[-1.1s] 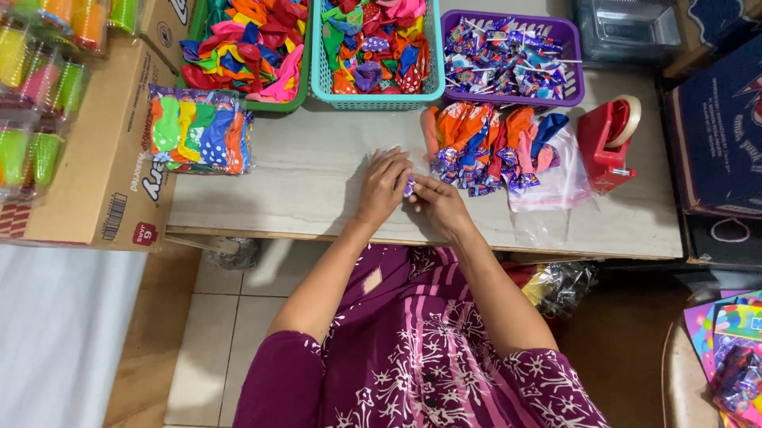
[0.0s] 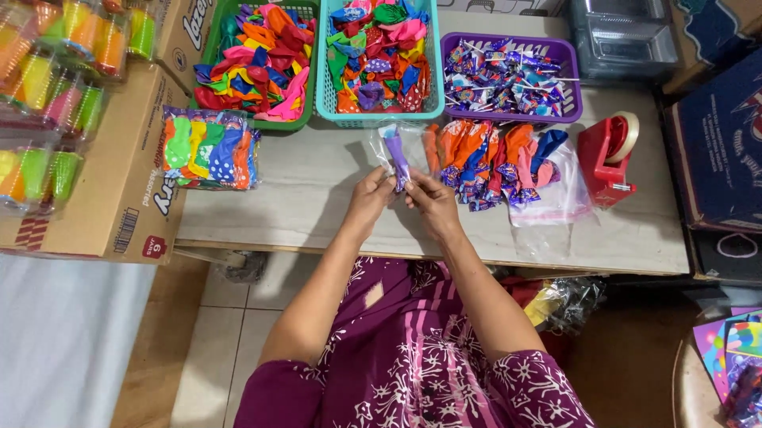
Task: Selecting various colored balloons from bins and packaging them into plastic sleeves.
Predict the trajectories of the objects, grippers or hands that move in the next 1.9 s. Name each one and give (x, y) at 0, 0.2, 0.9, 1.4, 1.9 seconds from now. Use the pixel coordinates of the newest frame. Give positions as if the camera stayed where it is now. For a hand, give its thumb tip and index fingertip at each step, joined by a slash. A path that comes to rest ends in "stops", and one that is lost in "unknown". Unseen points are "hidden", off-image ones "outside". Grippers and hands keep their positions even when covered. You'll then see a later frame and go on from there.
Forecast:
purple balloon with wrapped lollipop: (396, 157) (392, 157) (391, 159) (378, 171) (387, 183)
clear plastic sleeve: (394, 145) (387, 148) (402, 162) (403, 174) (406, 189)
left hand: (396, 177)/(398, 163) (401, 183)/(400, 165) (404, 174)/(408, 176) (394, 171)/(413, 183) (413, 191)/(431, 202)
right hand: (406, 185)/(410, 170) (410, 182)/(413, 166) (407, 192)/(410, 174) (396, 204)/(396, 187) (406, 212)/(406, 198)

